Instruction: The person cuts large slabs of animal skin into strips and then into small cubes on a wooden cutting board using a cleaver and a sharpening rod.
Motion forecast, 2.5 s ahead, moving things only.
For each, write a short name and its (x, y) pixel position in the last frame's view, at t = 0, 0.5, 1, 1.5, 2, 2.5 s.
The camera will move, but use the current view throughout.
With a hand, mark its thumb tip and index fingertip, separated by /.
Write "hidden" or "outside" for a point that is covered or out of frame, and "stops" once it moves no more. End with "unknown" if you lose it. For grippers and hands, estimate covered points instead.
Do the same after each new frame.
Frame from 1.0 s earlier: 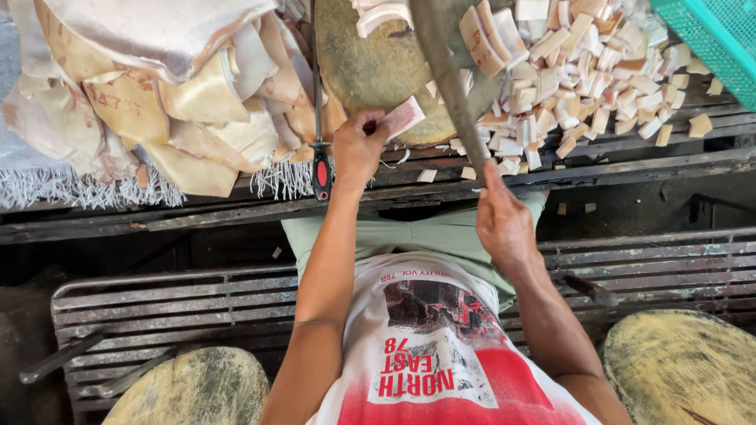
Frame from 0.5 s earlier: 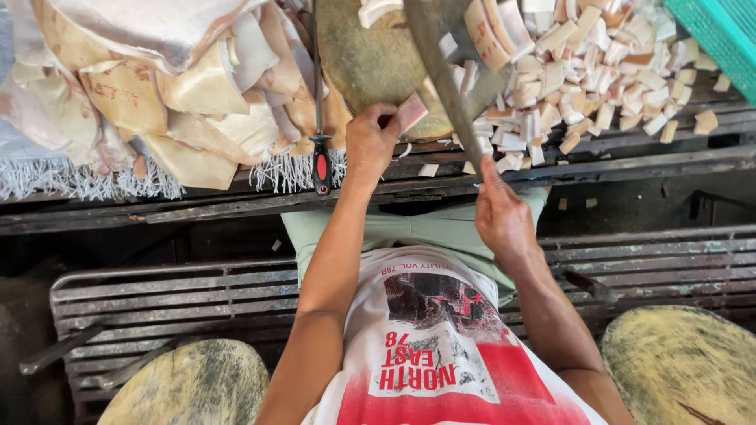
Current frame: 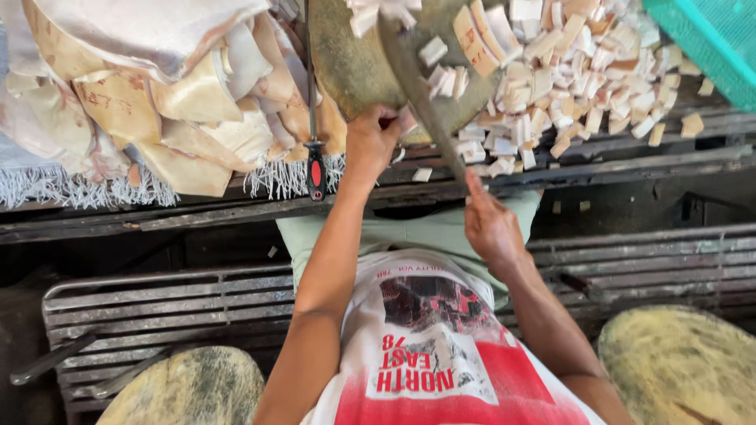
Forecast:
long-bladed cleaver: (428, 112) (539, 94) (477, 114) (475, 99) (434, 107) (429, 108)
short pink skin strip: (403, 120) (422, 107) (422, 107) hidden hidden hidden
pale skin strip: hidden outside (402, 4) (428, 108) (419, 112) (417, 117)
left hand: (402, 120)/(393, 117) (466, 27)/(485, 13) (392, 26)/(389, 13) (417, 123)/(423, 104) (397, 140)/(401, 120) (407, 141)/(408, 125)
right hand: (471, 204)/(473, 166) (530, 177)/(553, 144) (498, 209)/(510, 173) (496, 184)/(504, 149) (484, 201)/(489, 167) (483, 204)/(480, 169)

